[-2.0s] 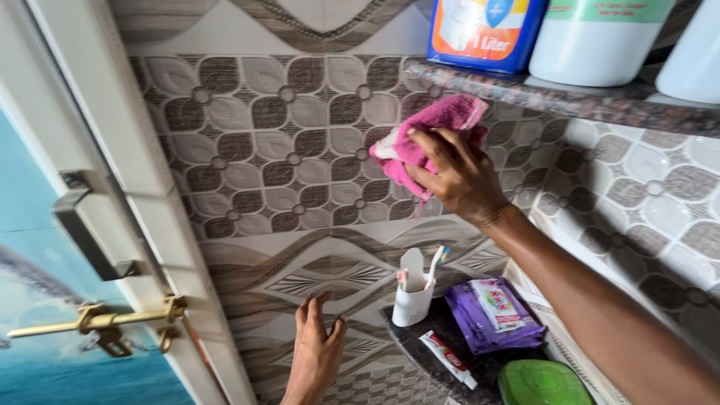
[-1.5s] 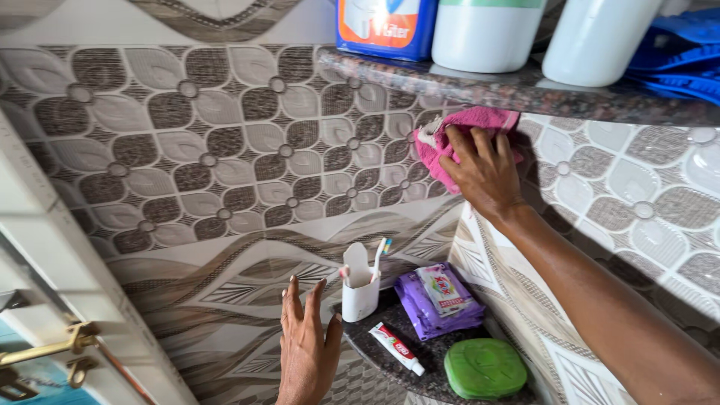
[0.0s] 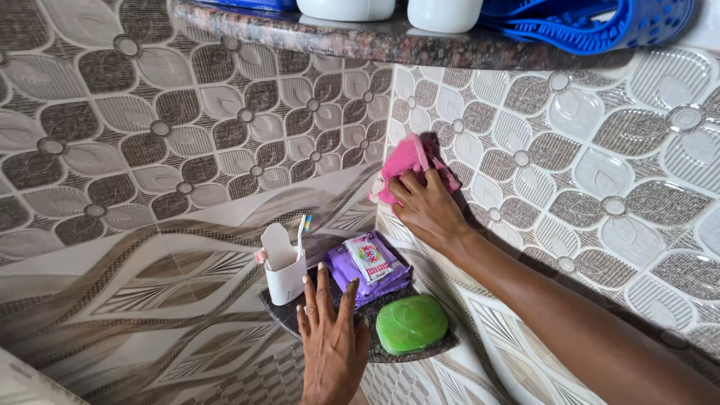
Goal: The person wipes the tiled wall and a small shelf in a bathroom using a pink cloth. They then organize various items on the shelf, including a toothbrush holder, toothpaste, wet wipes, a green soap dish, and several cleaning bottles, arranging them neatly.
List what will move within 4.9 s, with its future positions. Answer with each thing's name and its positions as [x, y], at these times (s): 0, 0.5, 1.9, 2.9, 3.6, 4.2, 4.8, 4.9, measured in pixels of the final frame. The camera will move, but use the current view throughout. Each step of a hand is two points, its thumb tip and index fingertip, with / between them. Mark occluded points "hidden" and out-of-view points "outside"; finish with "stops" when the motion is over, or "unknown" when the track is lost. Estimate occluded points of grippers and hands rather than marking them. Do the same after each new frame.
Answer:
pink cloth: [412, 169] [431, 214] [492, 341] [435, 337] [419, 332] [430, 387] [408, 391] [398, 393]
green soap dish: [412, 323] [412, 323] [425, 314] hidden [411, 391] [407, 333] [424, 306] [422, 307]
left hand: [362, 324]/[352, 275] [376, 356]/[366, 304] [426, 343]/[420, 295] [414, 328]/[418, 311] [413, 388]/[383, 363] [418, 347]/[381, 307] [431, 330]/[411, 289] [425, 332]/[412, 292]
right hand: [403, 214]/[406, 207] [423, 255]/[428, 252] [481, 374]/[476, 365] [446, 334]/[454, 304] [425, 320]/[405, 285] [412, 350]/[405, 337] [419, 398]/[405, 380] [418, 399]/[402, 379]

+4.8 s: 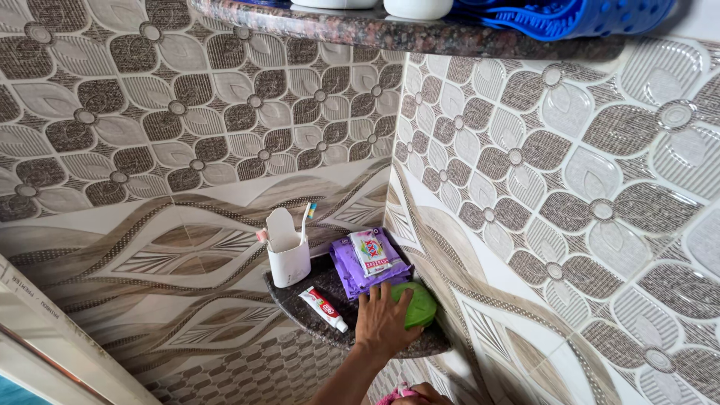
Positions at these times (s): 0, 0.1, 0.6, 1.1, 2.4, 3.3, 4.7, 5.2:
pink cloth: [397, 396] [386, 396] [385, 356] [332, 334] [308, 373] [397, 293] [295, 110] [240, 109]
green soap dish: [412, 305] [410, 306] [396, 305] stops
red and white toothpaste tube: [323, 308] [323, 308] [306, 299] [281, 336] [325, 296] hidden [336, 300] [336, 300]
left hand: [421, 333]/[406, 289] [415, 334]/[406, 292] [321, 338]/[340, 306] [303, 364]/[313, 341] [337, 307]/[351, 293] [332, 316]/[343, 297] [275, 277]/[258, 246] [257, 283]/[249, 252]
right hand: [408, 404]/[396, 384] outside/[393, 382] [412, 361]/[395, 329] [349, 324]/[336, 295] [327, 370]/[311, 363] [421, 271]/[426, 243] [302, 84]/[299, 44] [257, 73]/[254, 29]

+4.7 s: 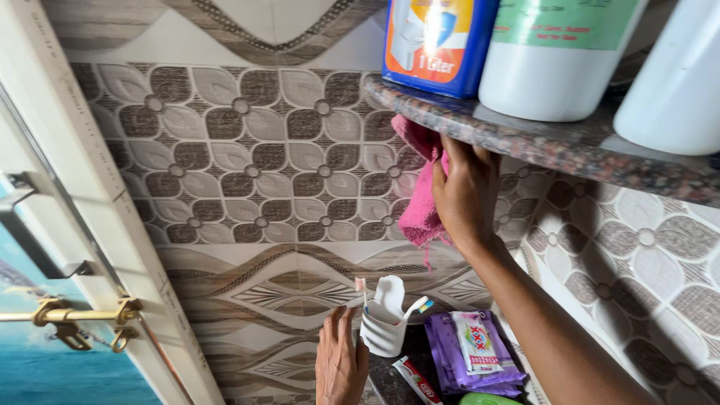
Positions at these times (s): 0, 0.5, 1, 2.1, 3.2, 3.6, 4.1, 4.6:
pink cloth: [423, 186] [372, 182] [257, 233] [484, 190] [618, 375] outside outside outside
green soap dish: [491, 401] [491, 401] [491, 401] [491, 401] [491, 401] [491, 401] [491, 401] outside
left hand: [360, 342]/[350, 305] [341, 343]/[339, 308] [291, 332]/[277, 297] [304, 316]/[289, 286] outside/[481, 403] outside outside outside
right hand: [435, 161]/[443, 124] [395, 150]/[406, 111] [274, 242]/[259, 221] [471, 211]/[465, 191] [577, 391]/[575, 381] outside outside outside/[486, 404]

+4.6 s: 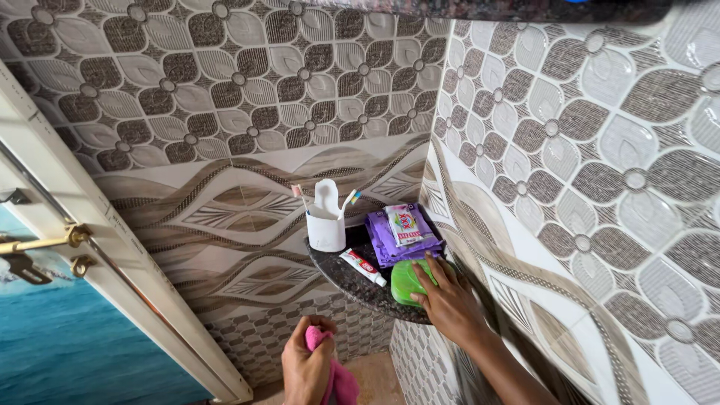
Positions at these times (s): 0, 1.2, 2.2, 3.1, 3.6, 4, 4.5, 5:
pink cloth: [333, 369] [317, 346] [300, 305] [318, 293] [322, 296] [324, 297] [323, 299] [318, 299]
red and white toothpaste tube: [362, 267] [357, 258] [372, 181] [318, 186] [317, 195] stops
white toothbrush holder: [326, 225] [326, 225] [330, 222] [336, 231] [346, 237] [350, 238] [350, 241] [350, 247]
white toothbrush with blue-yellow bristles: [348, 202] [348, 202] [348, 202] [348, 202] [346, 189] [350, 186] [327, 176] [316, 156]
left hand: [328, 339]/[329, 331] [357, 317]/[373, 299] [334, 232]/[299, 207] [341, 233]/[307, 204] [341, 237]/[324, 224] stops
right hand: [414, 296]/[414, 261] [376, 277]/[379, 263] [412, 186]/[404, 175] [353, 184]/[333, 182] [352, 183]/[346, 181] [365, 191]/[363, 185] [352, 183]/[341, 176] [313, 214]/[309, 210]

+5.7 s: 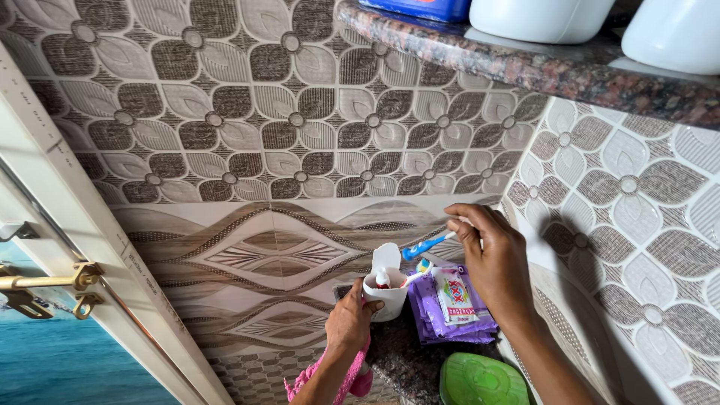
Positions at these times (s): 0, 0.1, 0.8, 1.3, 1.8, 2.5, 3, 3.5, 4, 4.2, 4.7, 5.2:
red and white toothpaste tube: [382, 279] [382, 279] [382, 279] [382, 279] [373, 280] [374, 274] [376, 273] [380, 265] [369, 275] [368, 272] [368, 272] [339, 269]
white toothbrush holder: [385, 296] [383, 296] [384, 294] [384, 296] [383, 300] [385, 298] [386, 297] [386, 291] [380, 294] [383, 287] [384, 287] [356, 282]
blue toothbrush with pink head: [430, 243] [426, 253] [400, 272] [400, 275] hidden hidden hidden hidden [406, 248] [406, 248] [406, 248] [376, 250]
white toothbrush with blue-yellow bristles: [416, 273] [416, 273] [416, 273] [416, 273] [416, 273] [416, 273] [416, 273] [416, 273] [416, 273] [416, 273] [416, 273] [395, 252]
left hand: [381, 303]/[362, 278] [381, 304]/[365, 283] [380, 302]/[362, 284] [381, 302]/[364, 281] [381, 302]/[362, 279] [383, 301]/[363, 281] [385, 300]/[367, 282] [384, 296]/[367, 272] [378, 297]/[360, 272] [380, 297]/[362, 281] [381, 296]/[360, 270] [354, 292]/[337, 277]
right hand: [456, 224]/[451, 210] [449, 229]/[442, 215] [401, 247]/[403, 232] [393, 246]/[393, 231] [374, 279]/[370, 261] [381, 260]/[380, 254] [376, 265]/[380, 260] [396, 254]/[384, 250] [372, 268]/[357, 259] [430, 256]/[419, 244] [442, 292]/[468, 276] [433, 295]/[453, 272]

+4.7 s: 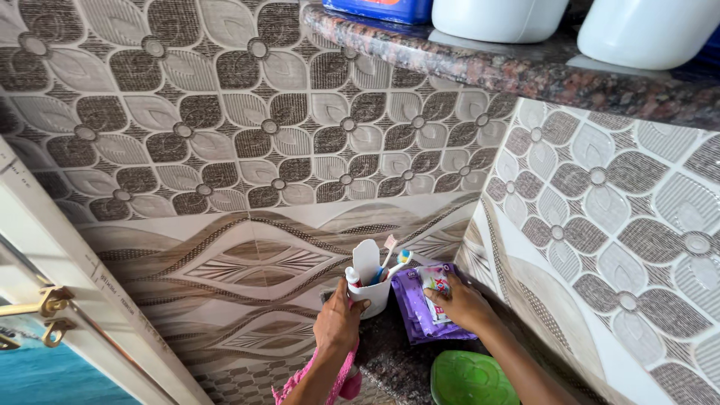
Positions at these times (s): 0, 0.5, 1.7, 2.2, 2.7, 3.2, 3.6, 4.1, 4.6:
pink cloth: [340, 378] [324, 378] [329, 400] [319, 404] [309, 400] [346, 389] [354, 400] [335, 404] outside
red and white toothpaste tube: [353, 278] [323, 278] [322, 306] [304, 311] [292, 300] [367, 253] [450, 228] [424, 272] [432, 275]
white toothbrush holder: [369, 292] [341, 290] [342, 322] [324, 327] [314, 316] [391, 284] [459, 266] [442, 298] [444, 301]
blue toothbrush with pink head: [384, 260] [352, 258] [352, 290] [335, 296] [326, 278] [416, 241] [501, 236] [476, 261] [456, 281]
white toothbrush with blue-yellow bristles: [397, 264] [365, 261] [365, 295] [348, 298] [339, 283] [432, 244] [505, 241] [456, 273] [456, 283]
stack of purple wipe packets: [435, 303] [433, 304] [401, 322] [383, 331] [387, 327] [406, 345] stops
left hand: [367, 302]/[344, 277] [340, 300]/[322, 286] [340, 331]/[321, 318] [322, 340]/[302, 321] [312, 328]/[290, 313] [385, 296]/[368, 269] [392, 314]/[377, 284] [356, 349]/[347, 342] [362, 354]/[352, 346]
right hand: [428, 293]/[453, 275] [419, 297]/[438, 272] [383, 317]/[405, 276] [363, 320]/[387, 264] [360, 340]/[371, 285] [403, 309]/[402, 267] [459, 279]/[465, 259] [444, 306]/[451, 288] [461, 319]/[480, 290]

